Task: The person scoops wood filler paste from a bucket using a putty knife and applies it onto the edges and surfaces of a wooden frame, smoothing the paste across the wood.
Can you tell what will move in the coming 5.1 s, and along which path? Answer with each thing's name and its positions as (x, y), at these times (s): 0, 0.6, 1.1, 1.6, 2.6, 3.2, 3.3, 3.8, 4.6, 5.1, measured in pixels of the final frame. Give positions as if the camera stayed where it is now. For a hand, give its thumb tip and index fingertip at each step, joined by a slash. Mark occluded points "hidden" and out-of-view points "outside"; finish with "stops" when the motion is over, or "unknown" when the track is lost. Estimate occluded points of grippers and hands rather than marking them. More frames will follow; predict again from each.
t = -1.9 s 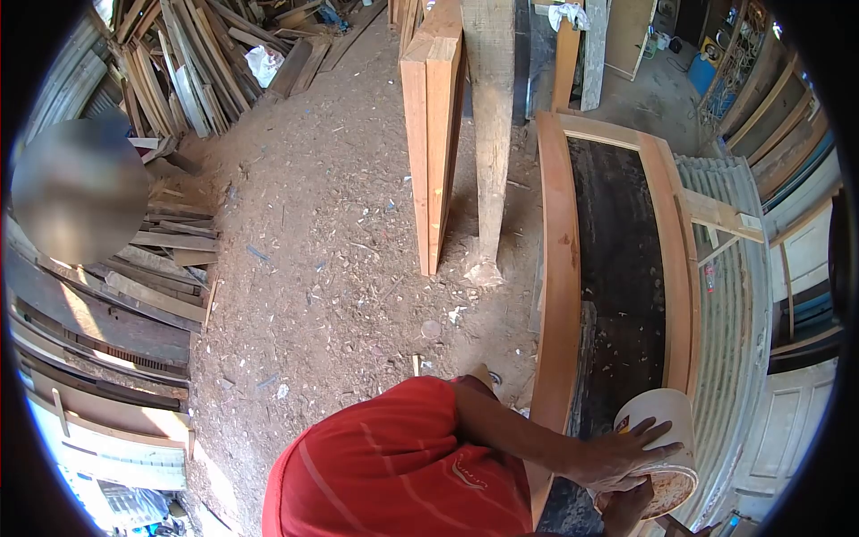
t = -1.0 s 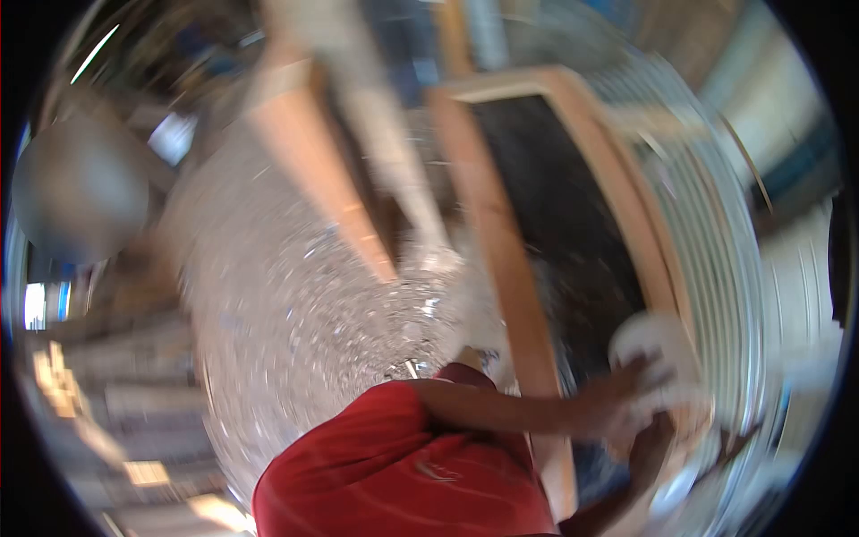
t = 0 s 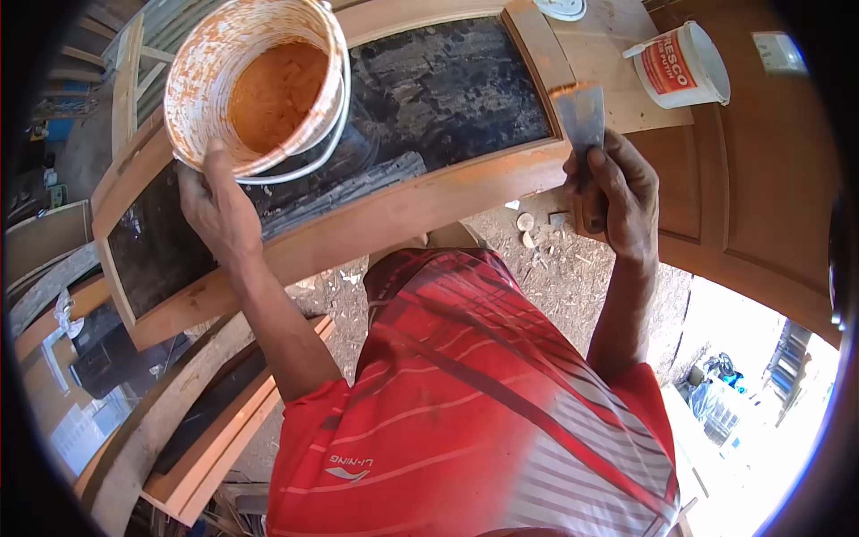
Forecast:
metal putty knife: (584, 130) (539, 195) (500, 188) (483, 181) (443, 197) (546, 167) (577, 163) (499, 196) (502, 180) (532, 205)
left hand: (210, 139)/(206, 128) (186, 137)/(195, 119) (191, 137)/(202, 114) (192, 133)/(201, 106) (200, 127)/(204, 94) (188, 133)/(199, 101) stops
right hand: (599, 148)/(575, 135) (543, 223)/(543, 199) (504, 213)/(506, 193) (488, 210)/(493, 186) (473, 230)/(457, 204) (579, 184)/(561, 170) (593, 185)/(578, 164) (504, 224)/(507, 198) (506, 211)/(511, 184) (537, 232)/(547, 200)

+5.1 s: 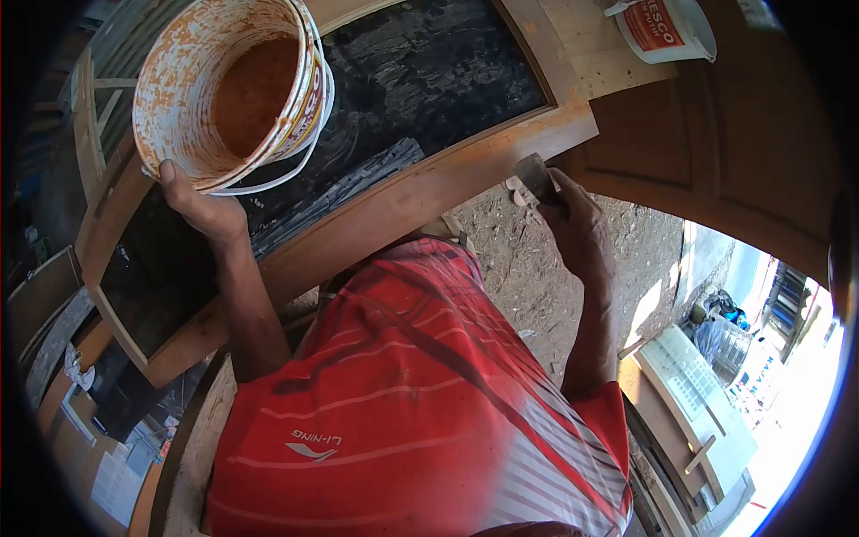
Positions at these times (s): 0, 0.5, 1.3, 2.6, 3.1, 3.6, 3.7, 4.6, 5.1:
white bucket of orange wood filler: (234, 91) (233, 110) (234, 116) (232, 112) (230, 107) (232, 115) (229, 118) (224, 124) (224, 124)
metal putty knife: (537, 179) (536, 143) (455, 191) (466, 221) (497, 212) (451, 188) (445, 185) (418, 198) (409, 196)
left hand: (164, 168)/(169, 127) (162, 172)/(163, 133) (159, 163)/(170, 115) (166, 160)/(168, 104) (169, 155)/(172, 107) (166, 157)/(173, 106) (164, 156)/(171, 105) (169, 159)/(165, 100) unknown
right hand: (545, 206)/(551, 173) (553, 171)/(544, 145) (468, 222)/(465, 192) (470, 246)/(472, 220) (500, 234)/(499, 222) (457, 215)/(459, 199) (453, 211)/(454, 192) (425, 229)/(430, 195) (415, 228)/(422, 197)

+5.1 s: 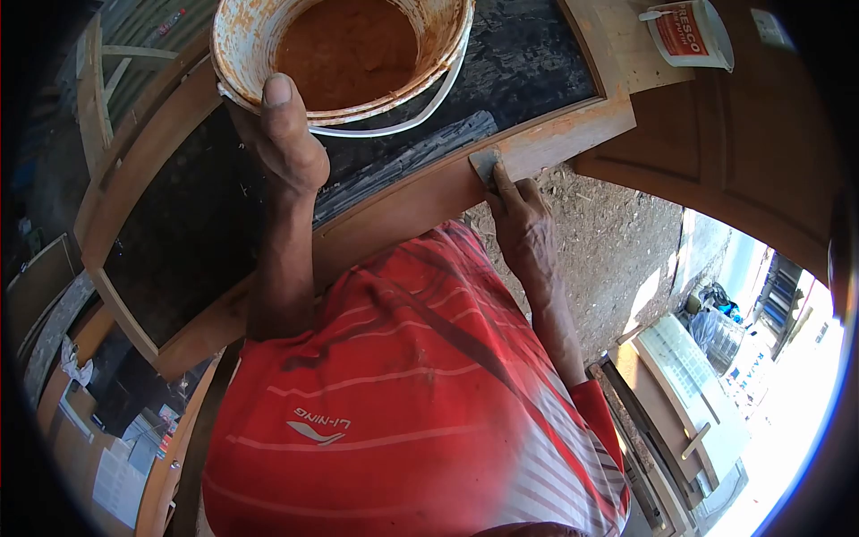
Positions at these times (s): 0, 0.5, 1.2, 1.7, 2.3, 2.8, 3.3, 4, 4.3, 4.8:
metal putty knife: (486, 166) (486, 165) (506, 179) (551, 189) (488, 182) (564, 181) (531, 176) (494, 163) (497, 168) (533, 161)
right hand: (491, 198)/(498, 168) (493, 200)/(497, 170) (515, 210)/(520, 180) (548, 215)/(547, 202) (500, 217)/(499, 183) (565, 204)/(562, 196) (532, 200)/(529, 189) (499, 200)/(503, 167) (510, 204)/(507, 171) (550, 191)/(536, 166)

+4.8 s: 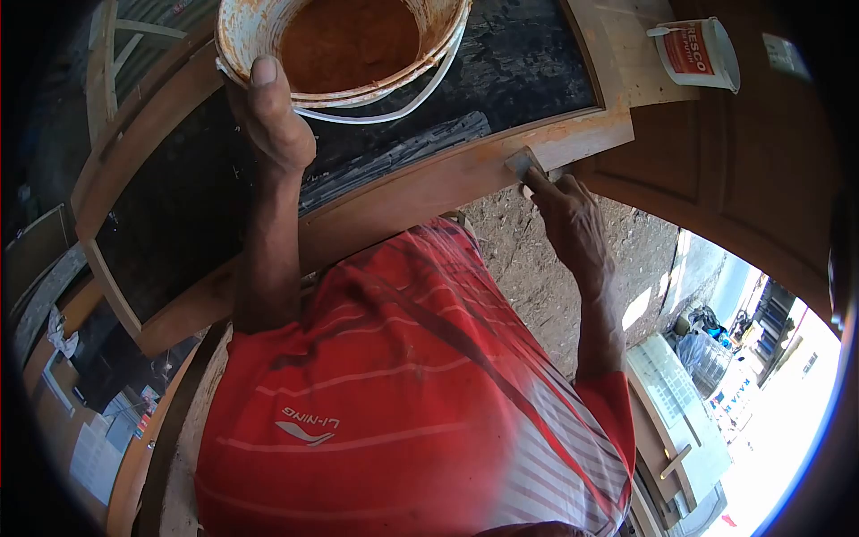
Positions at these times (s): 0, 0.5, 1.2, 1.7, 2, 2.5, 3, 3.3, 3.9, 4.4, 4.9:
white bucket of orange wood filler: (342, 48) (340, 49) (344, 24) (341, 61) stops
metal putty knife: (523, 165) (481, 169) (554, 192) (565, 168) (535, 183) (465, 197) (499, 203) (492, 208) (398, 238) (342, 243) (335, 243)
left hand: (261, 51)/outside (271, 47)/outside (256, 62)/(247, 5) (226, 187)/(213, 155) (227, 184)/(207, 166) (274, 210)/(251, 193) (279, 209)/(259, 191) (273, 207)/(262, 187) (287, 222)/(295, 215) (293, 228)/(299, 213) (293, 223)/(305, 211)
right hand: (539, 196)/(526, 170) (482, 210)/(489, 180) (544, 218)/(557, 195) (555, 198)/(563, 175) (531, 214)/(541, 183) (466, 229)/(473, 196) (509, 227)/(505, 209) (496, 233)/(492, 218) (412, 266)/(406, 245) (360, 266)/(348, 242) (358, 270)/(347, 245)

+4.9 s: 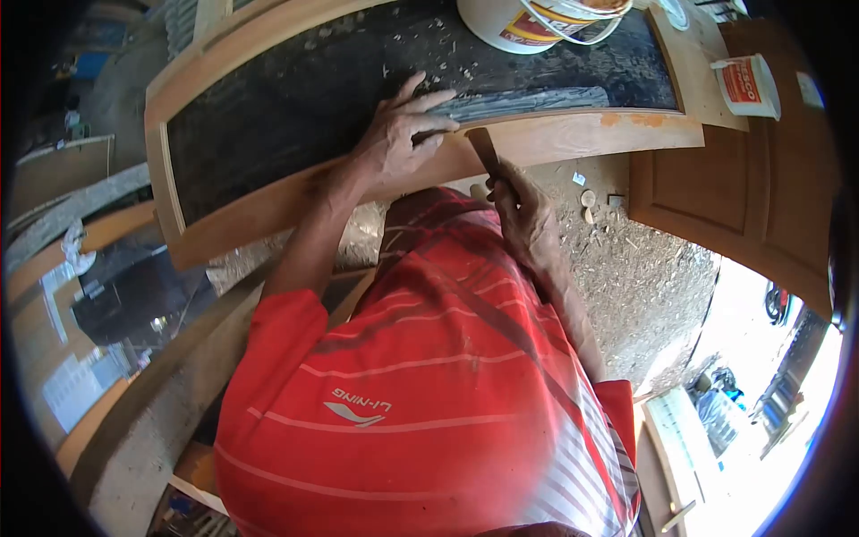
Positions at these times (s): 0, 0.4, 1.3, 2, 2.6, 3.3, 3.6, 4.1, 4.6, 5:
metal putty knife: (485, 150) (481, 152) (468, 150) (446, 154) (446, 150) (476, 158) (482, 114) (476, 121) (483, 122) (498, 119)
left hand: (434, 132)/(451, 122) (432, 140)/(449, 132) (428, 134)/(446, 116) (406, 117)/(433, 99) (404, 102)/(427, 90) (399, 97)/(423, 84) (400, 97)/(421, 84) (397, 94)/(412, 82) (397, 95)/(408, 83) (393, 94)/(404, 83)
right hand: (502, 181)/(494, 156) (496, 189)/(489, 166) (479, 192)/(478, 147) (454, 194)/(460, 153) (453, 192)/(459, 153) (481, 179)/(470, 153) (515, 121)/(500, 111) (505, 117)/(490, 110) (514, 121)/(491, 116) (532, 121)/(507, 115)

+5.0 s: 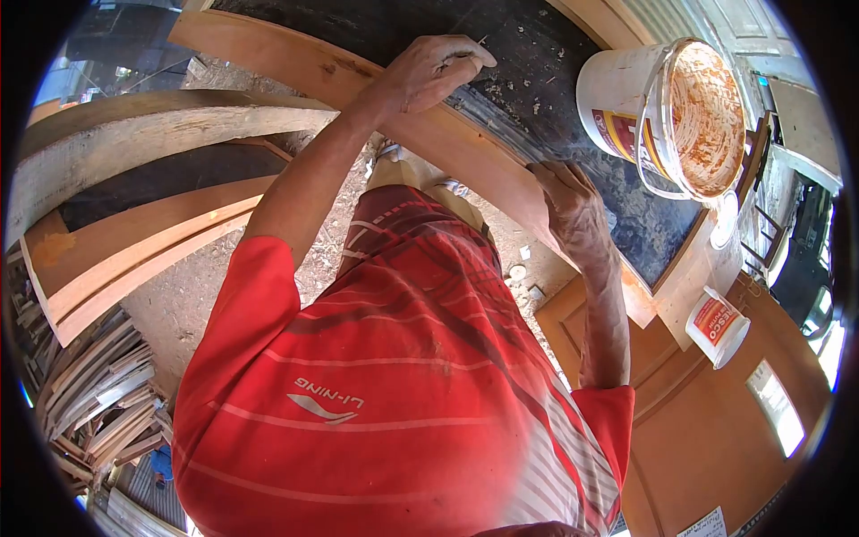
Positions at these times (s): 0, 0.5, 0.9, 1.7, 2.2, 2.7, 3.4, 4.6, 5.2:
metal putty knife: (523, 162) (489, 157) (468, 152) (429, 154) (509, 144) (509, 149) (496, 152) (701, 125) hidden
left hand: (472, 63)/(487, 64) (474, 62)/(491, 71) (475, 72)/(493, 83) (472, 53)/(492, 72) (409, 70)/(423, 69) (413, 65)/(420, 68) (421, 72)/(427, 76) (418, 76)/(425, 70) (433, 84)/(427, 83)
right hand: (546, 190)/(533, 167) (483, 202)/(496, 168) (439, 185)/(472, 156) (429, 200)/(435, 159) (529, 169)/(524, 152) (532, 170)/(522, 152) (520, 195)/(514, 161) (716, 142)/(709, 133) (664, 102)/(660, 112)

